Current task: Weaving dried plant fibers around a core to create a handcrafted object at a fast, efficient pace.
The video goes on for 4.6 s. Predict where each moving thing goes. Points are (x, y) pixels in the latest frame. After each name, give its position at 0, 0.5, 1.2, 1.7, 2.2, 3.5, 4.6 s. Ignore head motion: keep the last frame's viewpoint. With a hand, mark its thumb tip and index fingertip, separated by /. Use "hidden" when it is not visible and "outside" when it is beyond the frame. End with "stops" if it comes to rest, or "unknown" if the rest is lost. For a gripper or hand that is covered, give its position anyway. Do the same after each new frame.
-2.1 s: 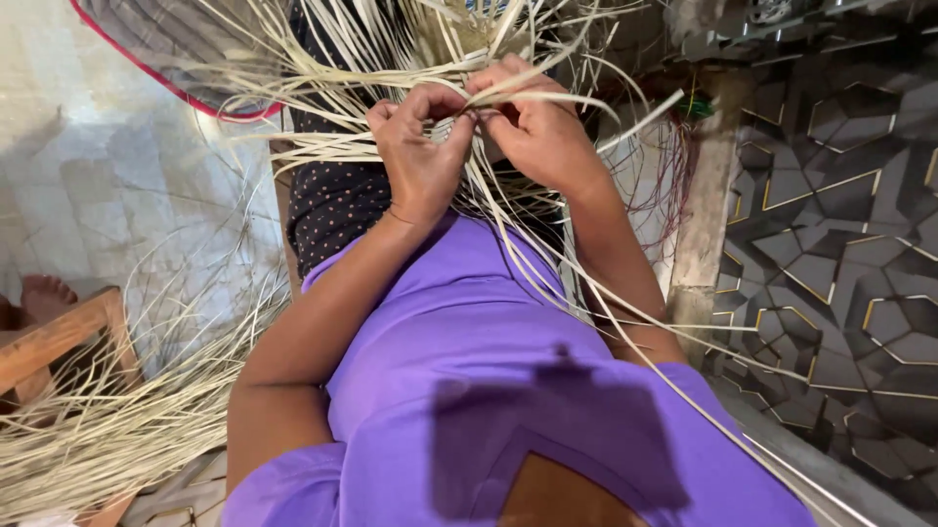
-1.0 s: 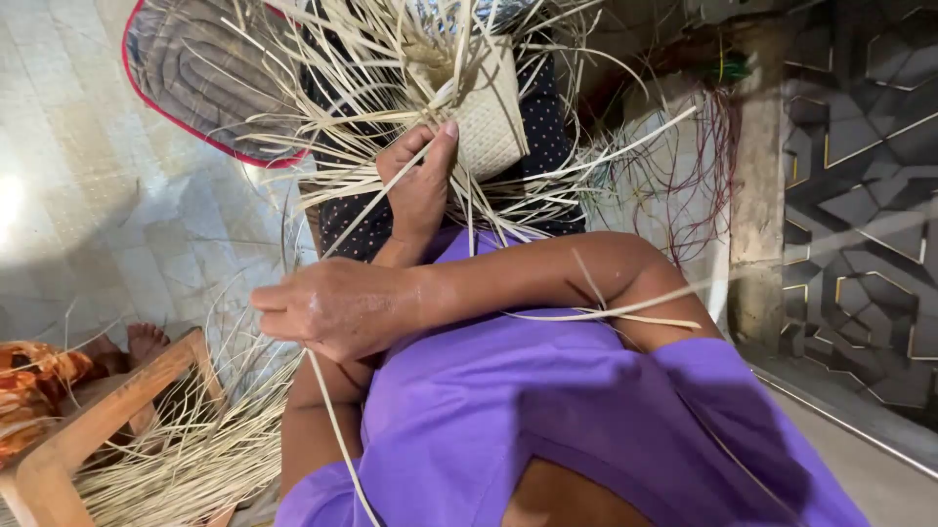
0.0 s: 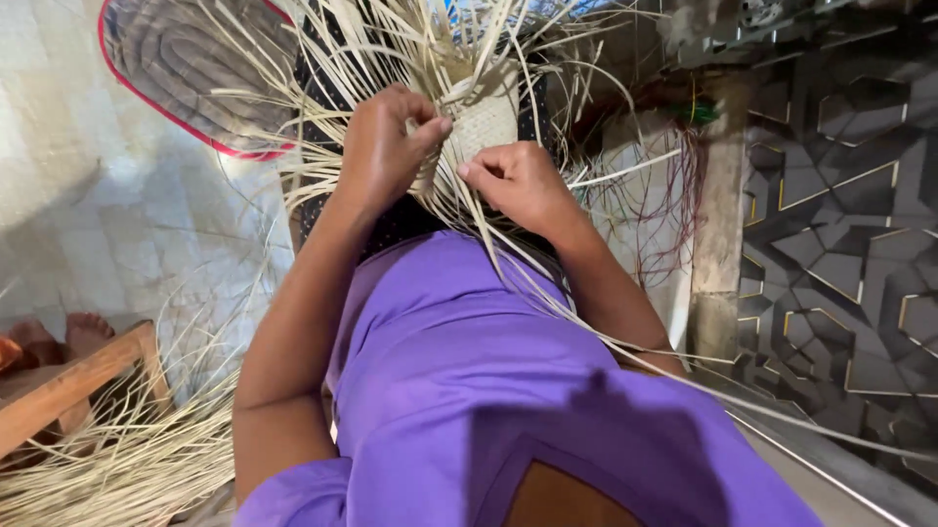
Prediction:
partly woven straw basket with loose fiber ends: (469, 117) (468, 122) (460, 114) (460, 122) (452, 129) (455, 117) (463, 119)
left hand: (442, 124)/(432, 142) (437, 153)/(431, 152) (428, 162)/(436, 178) (435, 169)/(442, 171) (439, 166)/(441, 174) (440, 168)/(441, 169) (448, 167)/(444, 175)
right hand: (466, 169)/(481, 200) (458, 163)/(461, 191) (441, 152)/(431, 145) (452, 182)/(465, 191) (493, 210)/(501, 213) (425, 130)/(431, 124) (457, 145)/(455, 156)

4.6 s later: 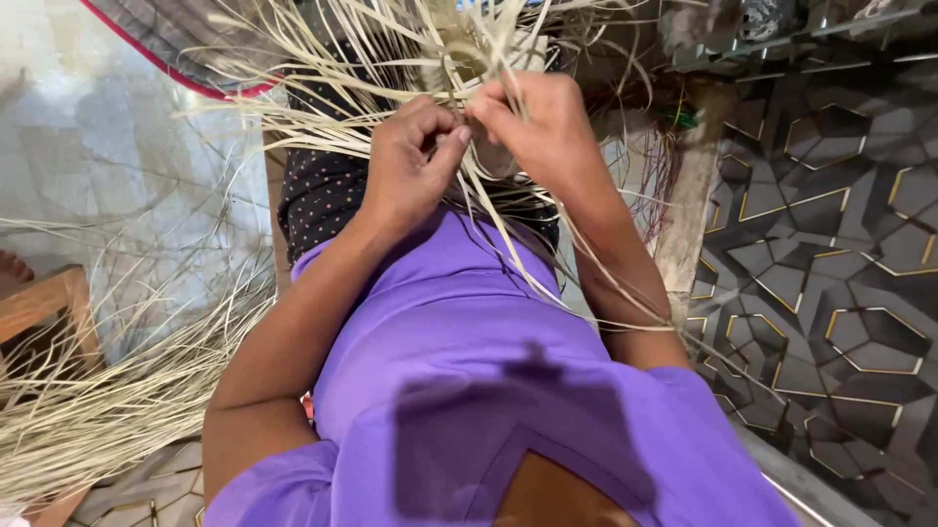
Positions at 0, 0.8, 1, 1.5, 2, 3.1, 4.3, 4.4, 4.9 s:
left hand: (460, 139)/(454, 147) (453, 129)/(458, 121) (454, 134)/(461, 127) (457, 136)/(451, 129) (452, 132)/(458, 136) (454, 122)/(459, 136) (304, 0)/(307, 15) (417, 80)/(401, 97) (464, 112)/(458, 136)
right hand: (477, 116)/(473, 128) (481, 120)/(463, 105) (472, 128)/(452, 127) (476, 129)/(473, 130) (509, 154)/(490, 92) (611, 220)/(608, 234) (468, 173)/(479, 183) (464, 171)/(476, 180) (555, 229)/(560, 227)

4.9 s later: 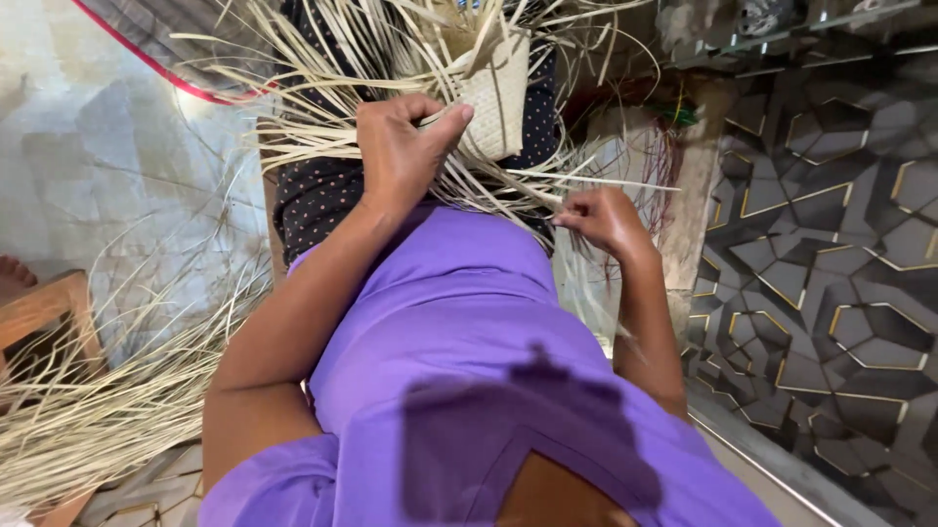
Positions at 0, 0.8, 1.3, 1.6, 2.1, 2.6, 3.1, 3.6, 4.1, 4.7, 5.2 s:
partly woven straw basket with loose fiber ends: (472, 88) (471, 83) (475, 78) (482, 79) (508, 92) (513, 81) (481, 97) (470, 111) (465, 110) (470, 92) (479, 105)
left hand: (461, 109)/(455, 133) (458, 113)/(453, 111) (466, 108)/(460, 103) (430, 125)/(438, 109) (496, 110)/(488, 145) (431, 127)/(425, 155) (454, 95)/(447, 103) (437, 136)/(435, 137) (422, 140)/(424, 143) (426, 154)/(429, 158) (439, 150)/(439, 155)
right hand: (554, 226)/(560, 223) (488, 115)/(483, 96) (478, 107)/(474, 91) (435, 113)/(445, 129) (299, 271)/(297, 297) (425, 171)/(404, 158) (499, 63)/(488, 37) (466, 68)/(470, 73) (470, 109)/(483, 93) (435, 154)/(449, 156) (487, 249)/(512, 261)

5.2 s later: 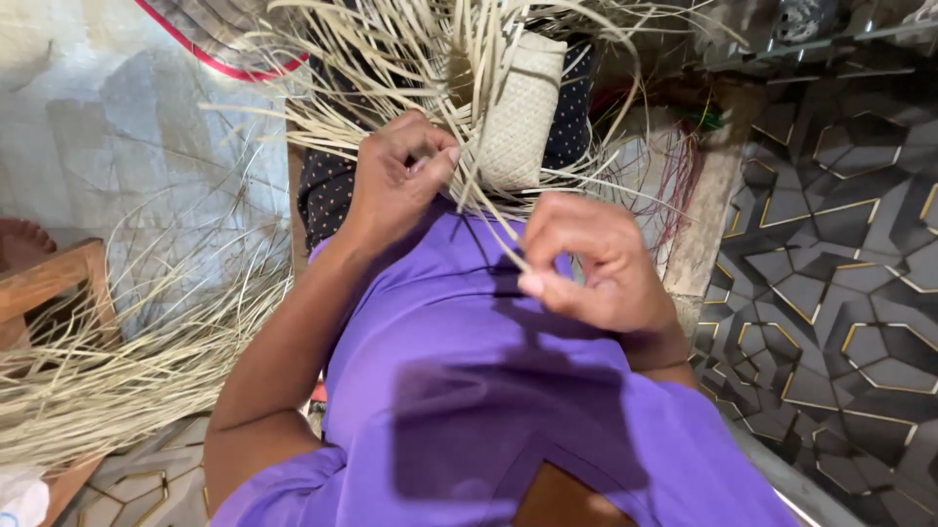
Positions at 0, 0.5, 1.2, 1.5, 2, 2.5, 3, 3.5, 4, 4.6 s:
partly woven straw basket with loose fiber ends: (501, 110) (512, 102) (495, 91) (495, 91) (508, 97) (504, 92) (494, 80) (490, 89) (496, 95) (501, 99)
left hand: (457, 153)/(458, 158) (484, 156)/(485, 157) (455, 148)/(462, 137) (458, 144)/(458, 154) (468, 143)/(466, 153) (466, 145)/(468, 150) (450, 118)/(452, 126) (453, 131)/(457, 128) (465, 132)/(465, 135) (467, 133)/(467, 126)
right hand: (502, 266)/(527, 278) (507, 196)/(507, 199) (481, 125)/(493, 113) (483, 147)/(493, 144) (509, 179)/(533, 191) (482, 116)/(492, 121) (485, 126)/(483, 114) (473, 106)/(483, 101) (489, 104)/(497, 103) (494, 60)/(484, 42)

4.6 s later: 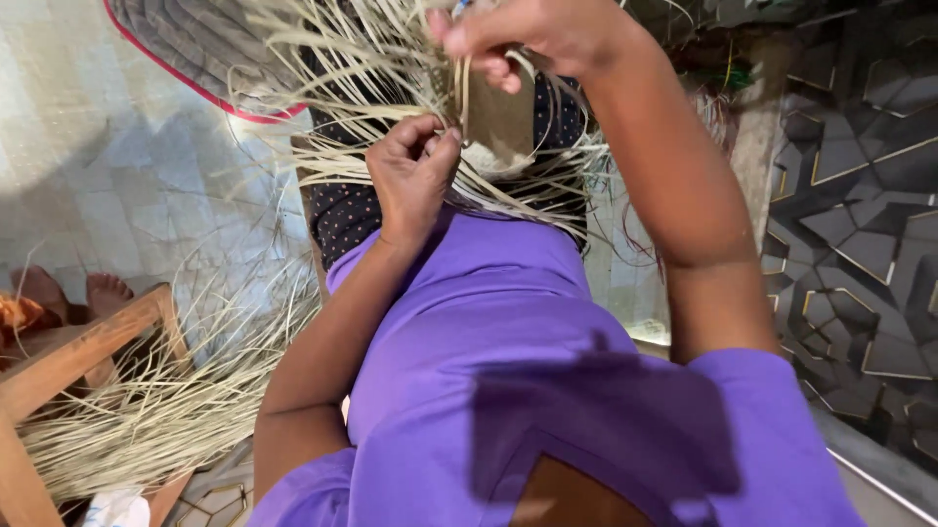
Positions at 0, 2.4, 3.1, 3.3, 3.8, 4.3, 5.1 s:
partly woven straw basket with loose fiber ends: (478, 100) (468, 99) (487, 86) (498, 71) (486, 70) (520, 95) (482, 92)
left hand: (452, 137)/(452, 130) (453, 130)/(446, 149) (459, 128)/(448, 143) (467, 121)/(459, 127) (456, 122)/(451, 131) (491, 136)/(476, 151) (466, 112)/(454, 129)
right hand: (460, 63)/(448, 47) (814, 216)/(777, 169) (529, 35)/(510, 22) (573, 21)/outside (541, 66)/(537, 51) (517, 113)/(501, 79) (697, 160)/(638, 123)

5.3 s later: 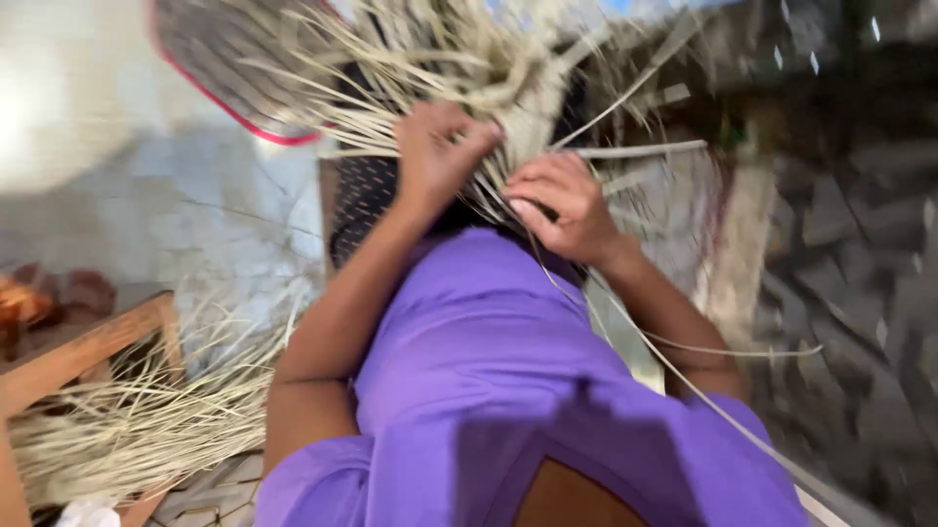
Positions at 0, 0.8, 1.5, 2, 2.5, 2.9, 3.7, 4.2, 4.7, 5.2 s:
partly woven straw basket with loose fiber ends: (510, 105) (496, 110) (493, 116) (508, 118) (522, 112) (520, 114) (502, 104) (507, 100) (506, 113) (501, 117)
left hand: (494, 132)/(480, 139) (483, 127)/(465, 157) (481, 123)/(475, 117) (489, 120)/(488, 118) (503, 125)/(491, 154) (510, 131)/(498, 156) (448, 125)/(456, 132) (298, 185)/(262, 210) (475, 113)/(472, 121) (456, 135)/(455, 137)
right hand: (519, 197)/(512, 188) (743, 23)/(642, 19) (505, 123)/(497, 111) (493, 130)/(514, 128) (294, 254)/(293, 254) (308, 260)/(312, 274) (481, 100)/(481, 103) (529, 142)/(527, 146) (553, 151)/(566, 139) (525, 156)/(547, 141)

